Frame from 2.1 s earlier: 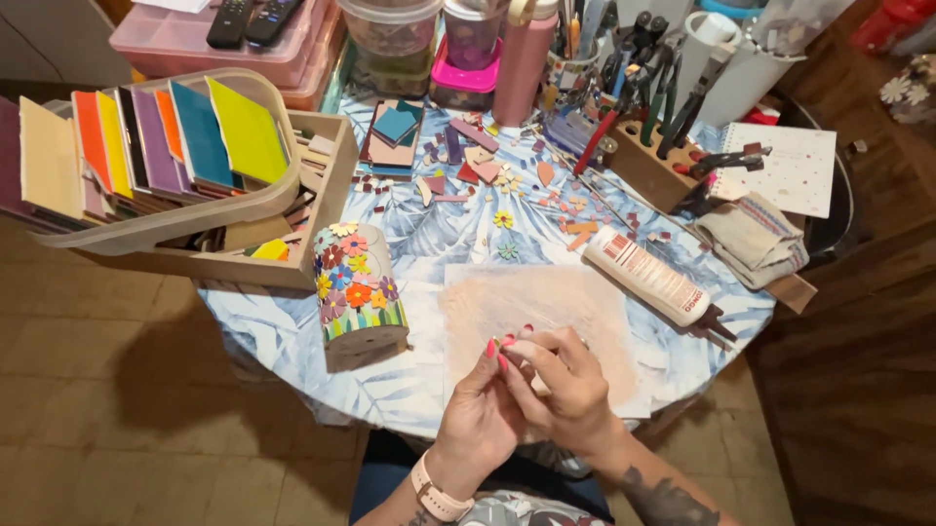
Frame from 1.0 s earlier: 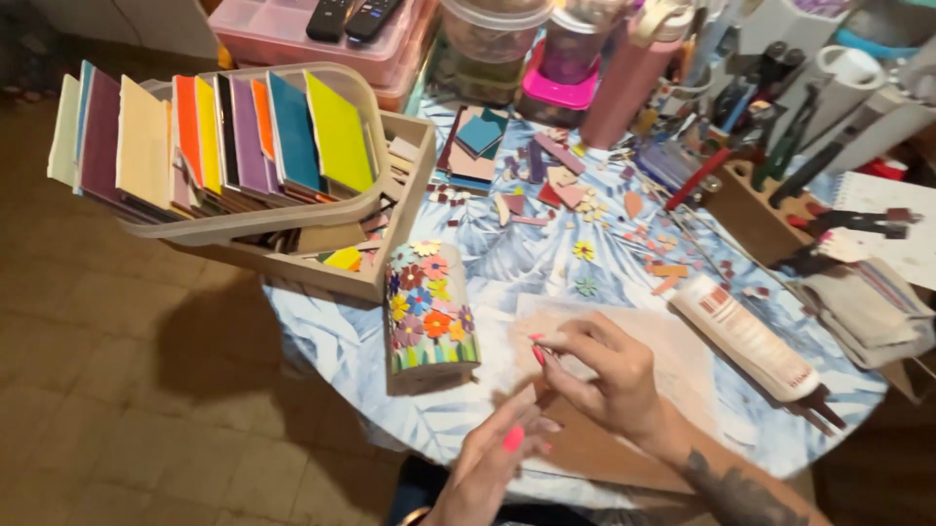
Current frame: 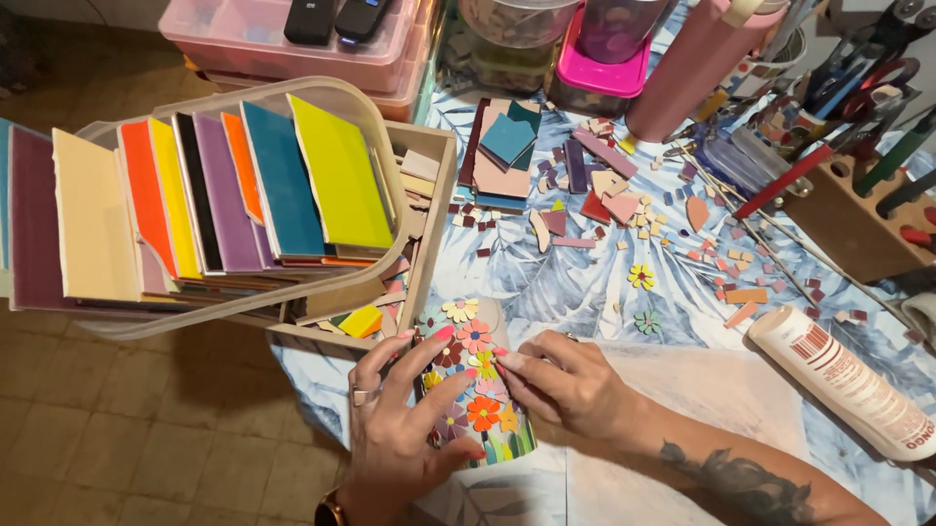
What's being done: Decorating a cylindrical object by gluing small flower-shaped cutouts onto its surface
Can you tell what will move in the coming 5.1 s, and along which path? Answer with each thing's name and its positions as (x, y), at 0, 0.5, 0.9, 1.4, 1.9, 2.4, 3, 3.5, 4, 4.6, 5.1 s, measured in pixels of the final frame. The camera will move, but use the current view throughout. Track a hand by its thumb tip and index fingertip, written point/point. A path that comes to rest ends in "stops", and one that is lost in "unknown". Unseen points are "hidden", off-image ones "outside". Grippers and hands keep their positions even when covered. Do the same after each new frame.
left hand: (478, 449)/(469, 376) (484, 445)/(471, 370) (486, 446)/(474, 371) (486, 450)/(476, 372) (483, 456)/(471, 376) (481, 452)/(471, 373) (455, 465)/(440, 378) (444, 506)/(432, 413) outside outside outside
right hand: (512, 375)/(502, 352) (507, 368)/(500, 352) (512, 388)/(501, 356) (522, 395)/(503, 360) (510, 366)/(505, 350) (507, 362)/(506, 350) (528, 354)/(520, 343) (661, 286)/(644, 275) (609, 309)/(625, 309) outside outside

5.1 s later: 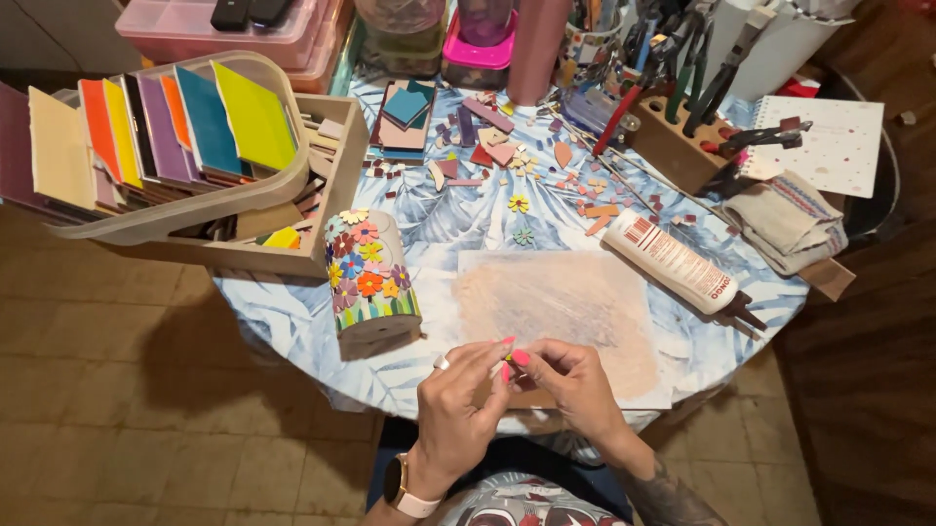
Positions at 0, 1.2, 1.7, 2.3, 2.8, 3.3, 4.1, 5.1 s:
tiny yellow-green mosaic piece: (509, 358) hidden hidden hidden (522, 374) (518, 388) (525, 391) (529, 397)
left hand: (505, 369)/(512, 344) (526, 478)/(521, 409) (523, 478)/(516, 412) (529, 454)/(518, 397) (515, 407)/(522, 372) (513, 405)/(515, 385) (519, 404)/(520, 384) (522, 408)/(522, 389)
right hand: (516, 357)/(508, 369) (525, 371)/(544, 374) (562, 374)/(580, 380) (581, 381)/(600, 382) (529, 374)/(529, 396) (524, 381)/(537, 402) (533, 382)/(541, 410) (535, 385)/(541, 411)

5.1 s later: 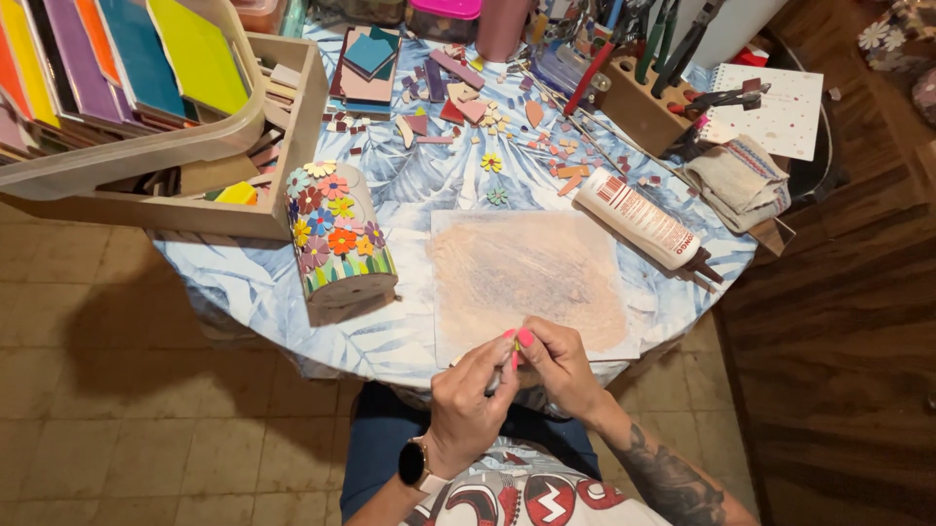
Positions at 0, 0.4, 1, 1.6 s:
left hand: (510, 357)/(510, 339) (505, 404)/(503, 357) (506, 406)/(503, 353) (514, 353)/(510, 332)
right hand: (521, 335)/(526, 361) (527, 329)/(541, 338) (630, 335)/(632, 337) (526, 334)/(523, 361)

